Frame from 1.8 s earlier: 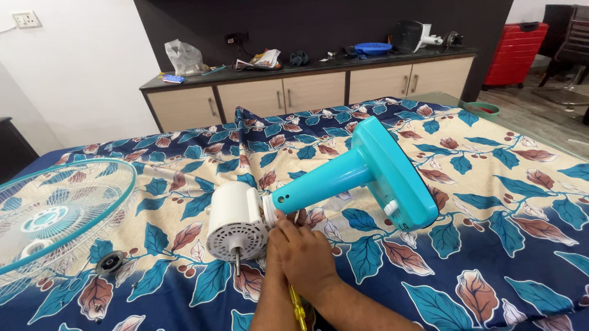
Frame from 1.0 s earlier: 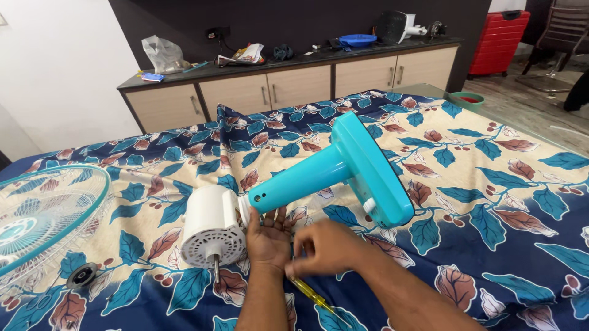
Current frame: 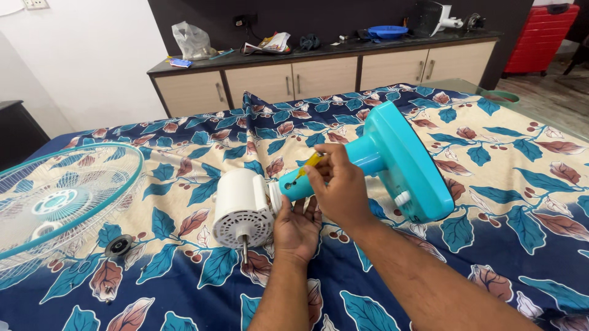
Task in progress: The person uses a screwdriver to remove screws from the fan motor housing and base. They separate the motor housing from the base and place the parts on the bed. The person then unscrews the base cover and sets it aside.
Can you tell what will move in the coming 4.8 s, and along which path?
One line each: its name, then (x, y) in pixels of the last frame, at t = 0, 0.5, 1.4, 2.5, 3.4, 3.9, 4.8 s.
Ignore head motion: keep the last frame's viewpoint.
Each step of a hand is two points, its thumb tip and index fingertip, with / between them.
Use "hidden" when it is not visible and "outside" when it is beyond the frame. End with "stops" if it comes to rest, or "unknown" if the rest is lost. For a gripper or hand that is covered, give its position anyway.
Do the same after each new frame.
yellow screwdriver: (310, 164) (296, 169) (294, 149) (270, 87) (261, 84) (268, 90) (247, 108)
left hand: (282, 196)/(298, 188) (283, 197)/(299, 188) (284, 198)/(301, 189) (310, 203)/(310, 194) (304, 192)/(309, 185) (329, 211)/(328, 201) (266, 170)/(263, 161)
right hand: (307, 167)/(317, 147) (295, 170)/(305, 155) (293, 170)/(295, 150) (291, 150)/(284, 131) (287, 150)/(280, 133) (291, 155)/(280, 142) (325, 206)/(326, 201)

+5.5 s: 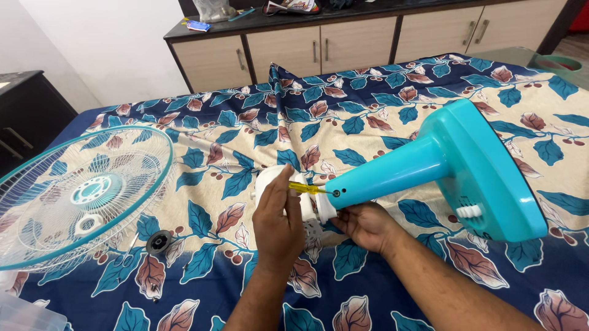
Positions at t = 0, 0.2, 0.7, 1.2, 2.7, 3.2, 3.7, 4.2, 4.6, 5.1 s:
yellow screwdriver: (306, 188) (305, 190) (305, 187) (315, 195) (362, 174) (348, 179) (338, 170) (341, 170) (343, 169) (358, 166)
left hand: (294, 188)/(290, 167) (298, 187)/(292, 177) (290, 188)/(289, 170) (307, 183)/(288, 201) (356, 223)/(360, 229) (355, 214)/(354, 200) (350, 203)/(351, 195) (347, 202)/(348, 195) (352, 202)/(353, 196) (355, 207)/(351, 198)
right hand: (342, 197)/(332, 193) (342, 196)/(333, 192) (344, 196)/(334, 192) (344, 202)/(336, 198) (353, 185)/(371, 158) (341, 189)/(351, 166) (336, 175)/(332, 155) (338, 173)/(331, 158) (342, 170)/(337, 149) (365, 162)/(361, 150)

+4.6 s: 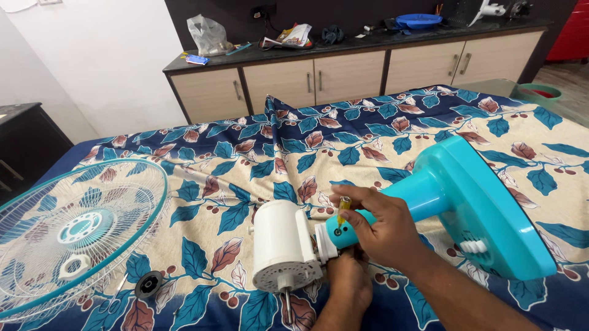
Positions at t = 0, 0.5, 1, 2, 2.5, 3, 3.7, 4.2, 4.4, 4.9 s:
yellow screwdriver: (343, 211) (359, 208) hidden hidden (378, 230) hidden hidden hidden hidden hidden
white fan motor housing: (284, 245) (284, 245) (284, 245) (284, 245) (284, 245) (284, 245) (284, 248) (283, 215) (289, 193) (287, 199)
small white knob with bolt: hidden hidden hidden hidden hidden hidden hidden (347, 235) (338, 220) (338, 220)
left hand: (352, 237)/(353, 231) (355, 244)/(351, 233) (332, 240)/(356, 235) (334, 243)/(354, 237) (335, 242)/(366, 245) (354, 302)/(359, 305) (298, 282)/(301, 309) (290, 249)/(292, 263) (291, 224)/(297, 243) (294, 227)/(290, 246)
right hand: (343, 212)/(337, 190) (366, 203)/(362, 190) (350, 235)/(347, 224) (343, 238)/(341, 234) (359, 231)/(360, 226) (364, 324)/(370, 302) (353, 242)/(365, 255) (352, 241)/(352, 227) stops

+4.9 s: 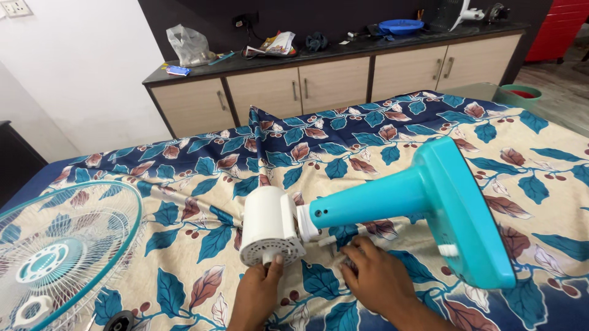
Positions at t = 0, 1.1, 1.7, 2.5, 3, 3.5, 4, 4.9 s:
yellow screwdriver: hidden (355, 269) (358, 276) (363, 292) outside outside outside hidden
small white knob with bolt: (328, 243) (338, 258) (348, 265) (350, 280) (310, 329) outside (179, 329) (163, 330)
long metal screw: hidden hidden (319, 286) (309, 315) outside outside outside outside
left hand: (280, 255)/(277, 274) (321, 292)/(301, 263) (324, 294)/(318, 276) (322, 315)/(314, 311) outside outside outside outside
right hand: (343, 268)/(344, 250) (349, 271)/(345, 248) (348, 277)/(344, 254) (353, 293)/(350, 271) outside/(307, 322) outside outside/(181, 326) outside

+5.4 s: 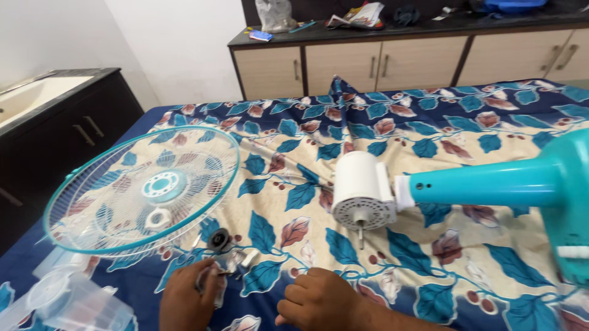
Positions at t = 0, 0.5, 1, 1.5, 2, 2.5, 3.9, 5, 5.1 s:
yellow screwdriver: hidden hidden (476, 253) (477, 225) (471, 236) (468, 244) (441, 267) stops
white fan motor housing: (363, 190) (363, 190) (361, 191) (363, 190) (368, 188) (378, 189) (379, 187) (373, 184) (372, 187)
teal fan base with stand: (557, 188) (557, 188) (543, 189) (585, 193) (565, 196) stops
left hand: (215, 271)/(210, 263) (271, 249)/(268, 238) (354, 230)/(350, 237) (358, 232)/(355, 247) (363, 231)/(360, 246) (366, 234)/(361, 245) (345, 228)/(330, 221) (357, 216)/(346, 209) (358, 216)/(347, 210)
right hand: (279, 323)/(297, 311) (392, 261)/(402, 257) (448, 198)/(443, 206) (492, 178)/(488, 182) (480, 181)/(469, 197) (473, 200)/(475, 206) (399, 224)/(408, 203) (388, 216)/(404, 215) (389, 215)/(401, 213)

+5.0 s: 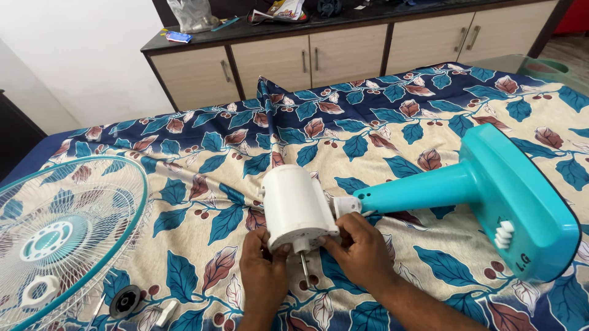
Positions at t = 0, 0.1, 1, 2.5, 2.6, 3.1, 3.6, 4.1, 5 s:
white fan motor housing: (297, 208) (296, 211) (286, 204) (281, 201) (278, 204) (278, 201) (279, 207) (296, 216) (297, 214)
left hand: (287, 243)/(274, 237) (288, 243)/(275, 238) (289, 242)/(273, 232) (288, 241)/(276, 228) (285, 244)/(276, 230) (292, 241)/(281, 230) (294, 250)/(277, 236) (295, 263)/(275, 252) (289, 255)/(274, 250)
right hand: (319, 239)/(337, 234) (320, 238)/(333, 232) (302, 234)/(294, 218) (299, 236)/(295, 223) (301, 237)/(294, 222) (301, 237)/(293, 225) (304, 245)/(300, 225) (321, 241)/(334, 219) (322, 250)/(334, 224)

